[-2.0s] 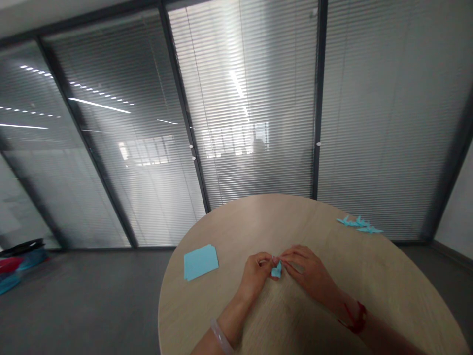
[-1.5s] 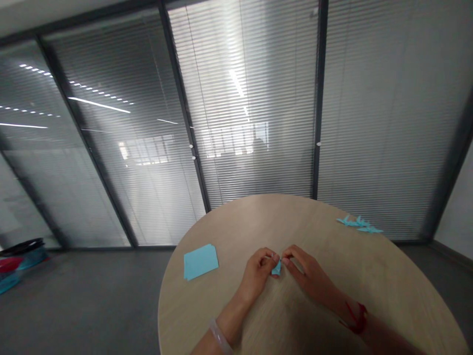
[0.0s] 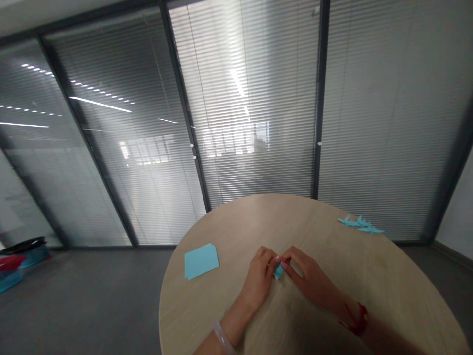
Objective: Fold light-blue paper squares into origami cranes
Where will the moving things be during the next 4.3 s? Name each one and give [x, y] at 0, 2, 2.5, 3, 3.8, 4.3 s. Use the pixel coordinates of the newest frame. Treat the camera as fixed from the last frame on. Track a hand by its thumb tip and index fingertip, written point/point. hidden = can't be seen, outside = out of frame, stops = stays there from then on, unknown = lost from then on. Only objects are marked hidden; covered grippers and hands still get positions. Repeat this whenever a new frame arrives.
light-blue origami crane: [279, 271] hidden hidden [352, 226] hidden hidden
left hand: [279, 256]/[281, 269] [277, 259]/[269, 244] [278, 260]/[269, 246] [276, 259]/[268, 245] [273, 272]/[267, 254] unknown

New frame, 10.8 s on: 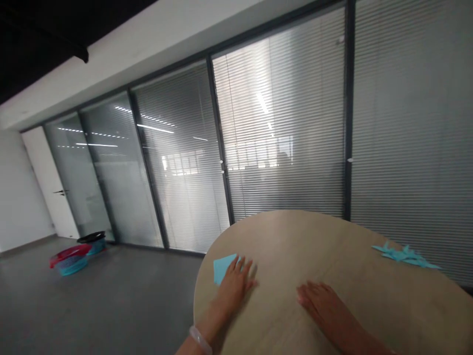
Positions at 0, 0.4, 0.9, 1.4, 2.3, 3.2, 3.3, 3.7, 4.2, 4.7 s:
light-blue paper square: [223, 267] [223, 267] [223, 267] [223, 267] [223, 267] [237, 256] [238, 255] [244, 251] [296, 267] [297, 274]
left hand: [254, 282]/[254, 262] [304, 286]/[299, 269] unknown
right hand: [301, 301]/[295, 295] [310, 292]/[309, 272] [312, 291]/[311, 275] unknown

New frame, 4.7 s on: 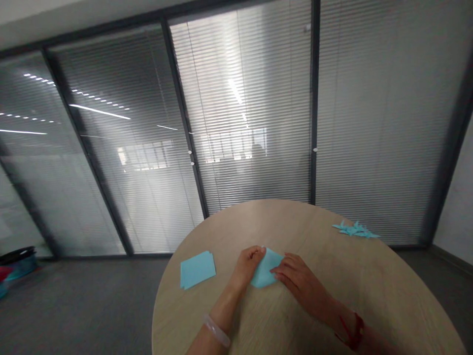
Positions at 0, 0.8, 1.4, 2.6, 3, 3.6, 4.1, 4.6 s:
light-blue paper square: [267, 268] [284, 268] [286, 274] [287, 276] [287, 271] [284, 264] [281, 264] [274, 268]
left hand: [268, 248]/[264, 260] [289, 276]/[285, 272] [284, 276]/[284, 280] [284, 275]/[285, 282] [282, 274]/[279, 272] [272, 254]/[266, 253] [262, 244]/[264, 255] [254, 243]/[261, 249]
right hand: [278, 273]/[271, 278] [286, 260]/[285, 255] [284, 260]/[284, 267] [284, 261]/[282, 267] [288, 256]/[287, 259] [290, 252]/[288, 255] [288, 254]/[287, 258] [282, 261]/[281, 264]

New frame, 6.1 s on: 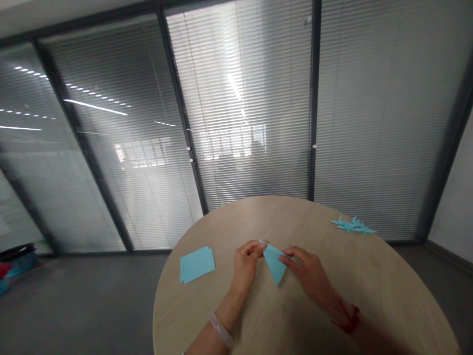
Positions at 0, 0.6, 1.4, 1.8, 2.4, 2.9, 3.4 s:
light-blue paper square: [275, 262] [268, 271] [274, 259] [279, 250] [280, 251] [283, 248] [285, 246]
left hand: [266, 243]/[269, 246] [261, 242]/[263, 252] [272, 247]/[273, 255] [275, 250]/[282, 267] [282, 257]/[286, 272] [284, 262]/[284, 276] [286, 266]/[285, 279]
right hand: [281, 256]/[280, 259] [274, 269]/[276, 273] [280, 257]/[281, 261] [285, 251]/[285, 255] [286, 250]/[287, 255] [289, 247]/[290, 252] [292, 245]/[292, 249]

